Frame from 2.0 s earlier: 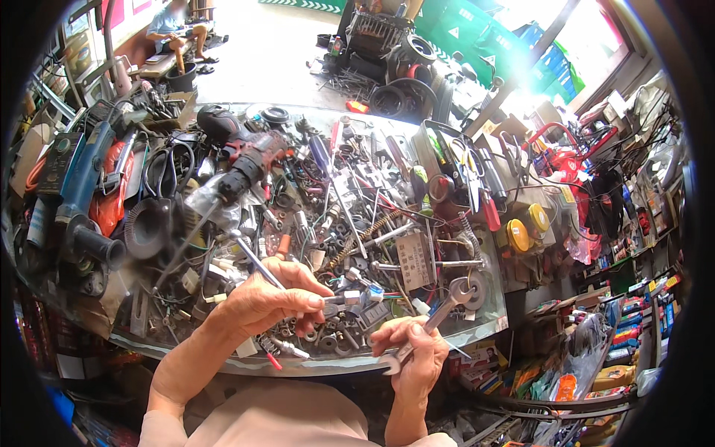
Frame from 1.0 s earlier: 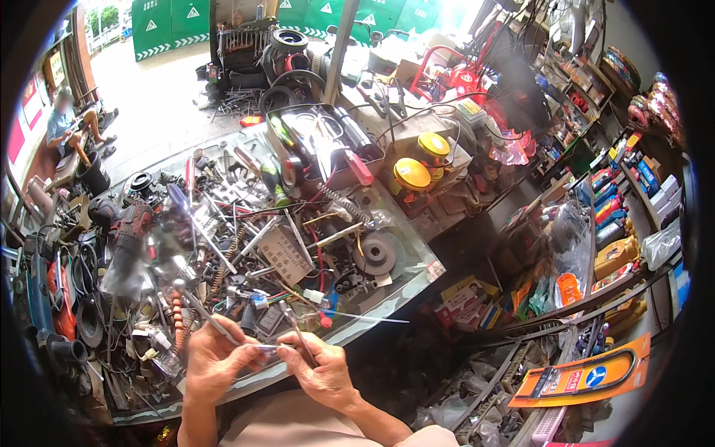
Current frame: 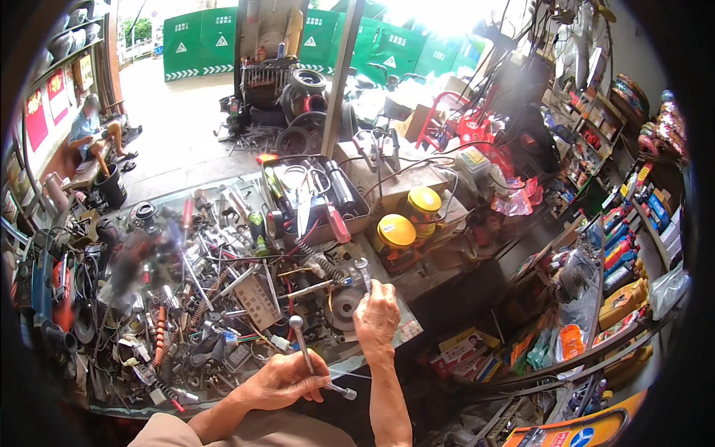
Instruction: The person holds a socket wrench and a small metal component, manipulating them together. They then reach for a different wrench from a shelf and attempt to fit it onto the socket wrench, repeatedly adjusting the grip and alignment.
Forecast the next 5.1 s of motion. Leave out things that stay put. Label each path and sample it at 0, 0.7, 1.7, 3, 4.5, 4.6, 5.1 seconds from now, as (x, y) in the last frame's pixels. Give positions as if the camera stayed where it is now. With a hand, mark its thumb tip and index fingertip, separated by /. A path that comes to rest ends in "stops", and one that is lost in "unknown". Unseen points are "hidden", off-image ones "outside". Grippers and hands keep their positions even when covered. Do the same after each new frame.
L-shaped socket wrench with ball end: (307, 360) (342, 271) (433, 354) (482, 306) (486, 318) stops
silver open-end wrench: (368, 284) (370, 280) (396, 293) stops
red and purple handled tool: hidden hidden hidden (598, 396) (605, 395) (609, 401) (611, 408)
left hand: (325, 380)/(326, 376) (317, 390)/(318, 389) (437, 372)/(437, 372) (486, 330)/(481, 331) (489, 337)/(484, 338) stops
right hand: (369, 297)/(374, 285) (353, 284)/(363, 274) (596, 377)/(607, 378) (607, 404)/(605, 409) (607, 391)/(606, 399) (608, 394)/(608, 402) (605, 400)/(607, 408)

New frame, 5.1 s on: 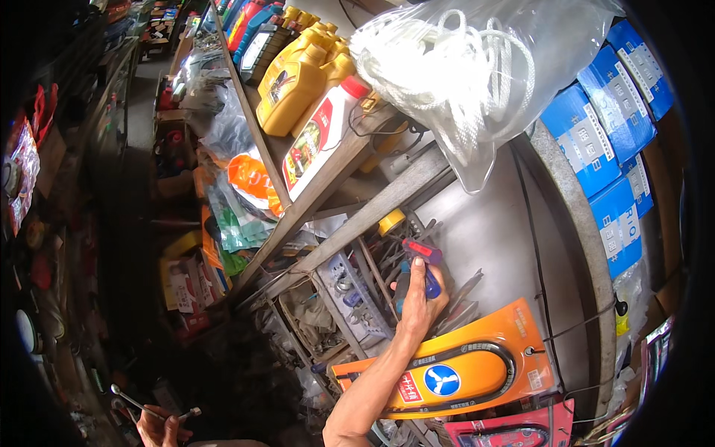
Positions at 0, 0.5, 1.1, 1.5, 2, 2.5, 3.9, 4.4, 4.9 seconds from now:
L-shaped socket wrench with ball end: (145, 409) (153, 411) (152, 412) (154, 412) (160, 412) (160, 415) outside outside outside
red and purple handled tool: (426, 265) (393, 270) (384, 270) stops
left hand: (176, 417)/(175, 414) (183, 418)/(180, 416) (183, 419)/(182, 419) (186, 421)/(185, 420) (191, 421)/(190, 421) (189, 424)/(188, 422) outside outside outside
right hand: (402, 263)/(415, 254) (380, 274)/(407, 259) (335, 297)/(330, 291) (343, 288)/(336, 288) (364, 316)/(350, 313) (341, 313)/(326, 307) outside outside outside

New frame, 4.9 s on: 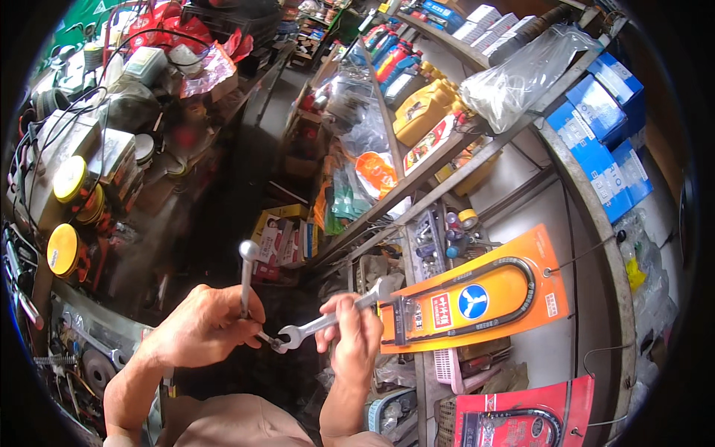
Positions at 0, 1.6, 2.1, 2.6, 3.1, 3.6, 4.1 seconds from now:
small metal socket: hidden hidden hidden hidden hidden (405, 237) (393, 257)
right hand: (349, 299)/(327, 309) (413, 245)/(417, 246) (422, 233)/(413, 246) (426, 238)/(421, 241) (406, 235)/(403, 237) (419, 226)/(409, 226) (415, 245)/(403, 242)

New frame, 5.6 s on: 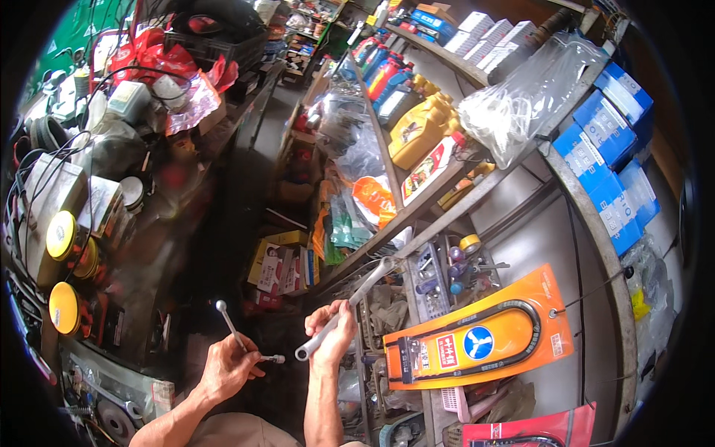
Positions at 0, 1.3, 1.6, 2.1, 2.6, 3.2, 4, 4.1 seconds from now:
L-shaped socket wrench with ball end: (237, 335) (240, 346) (236, 345) (226, 333) (221, 316) (201, 311) (217, 310) (230, 325)
long offset ring wrench: (344, 311) (341, 363) (345, 363) (340, 357) (327, 391) (307, 336) (320, 374) (329, 366)
left hand: (257, 355)/(254, 353) (254, 363)/(256, 360) (249, 361)/(250, 358) (244, 340)/(244, 339) (241, 335)/(238, 334) (229, 324)/(228, 320) (237, 340)/(235, 337) (243, 354)/(241, 350)
right hand: (352, 303)/(334, 309) (369, 347)/(348, 352) (357, 351)/(338, 349) (347, 358)/(339, 346) (304, 370)/(312, 360) (331, 340)/(306, 343) (311, 358)/(321, 361) (320, 346)/(334, 356)

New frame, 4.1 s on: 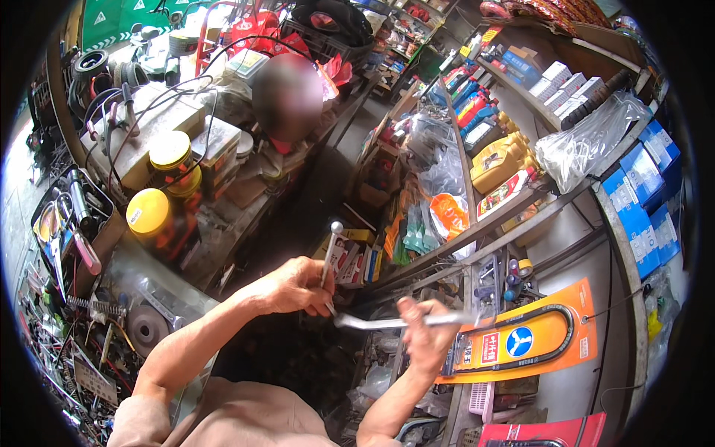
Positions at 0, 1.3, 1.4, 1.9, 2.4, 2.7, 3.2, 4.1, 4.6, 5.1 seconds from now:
L-shaped socket wrench with ball end: (327, 268) (318, 269) (317, 262) (299, 263) (320, 286) (316, 275) (290, 259) (292, 263) (318, 288) (301, 267)
long offset ring wrench: (404, 322) (399, 293) (399, 294) (372, 329) (400, 308) (377, 305) (369, 332) (366, 318) (394, 303) (367, 314)
left hand: (330, 296)/(328, 294) (330, 294)/(328, 293) (330, 282)/(329, 280) (320, 273)/(318, 271) (330, 311)/(326, 310) (328, 290)/(327, 289) (312, 275)/(309, 274) (312, 272)/(312, 272) (326, 312)/(325, 309) (318, 279)/(319, 276)
right hand: (406, 300)/(408, 317) (415, 275)/(400, 285) (407, 287)/(392, 291) (383, 342)/(382, 324) (391, 291)/(397, 308) (394, 295)/(386, 302) (362, 327)/(364, 315) (376, 332)/(374, 318) (394, 284)/(393, 294) (387, 328)/(379, 320)

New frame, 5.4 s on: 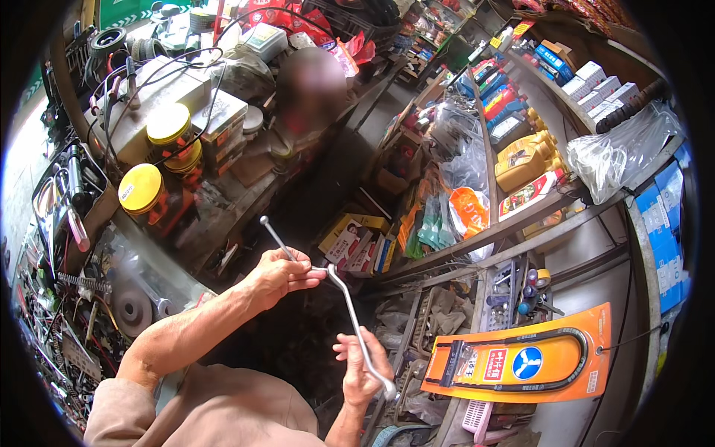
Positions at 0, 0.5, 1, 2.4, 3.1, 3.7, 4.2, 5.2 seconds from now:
L-shaped socket wrench with ball end: (286, 249) (318, 276) (294, 251) (322, 277) (286, 241) (310, 266) (283, 245) (288, 252)
long offset ring wrench: (359, 332) (404, 303) (359, 317) (306, 338) (343, 332) (363, 294) (347, 333) (357, 332)
left hand: (308, 265)/(308, 264) (328, 305)/(327, 305) (311, 262)/(312, 258) (327, 303)/(327, 299) (302, 259)/(301, 255) (321, 292)/(321, 288) (301, 263)/(300, 259) (304, 270)/(302, 265)
right hand: (353, 343)/(362, 328) (433, 282)/(420, 288) (374, 343)/(371, 328) (310, 328)/(294, 335) (346, 346)/(344, 318) (374, 280)/(361, 290) (340, 324)/(342, 307) (340, 314)/(343, 301)

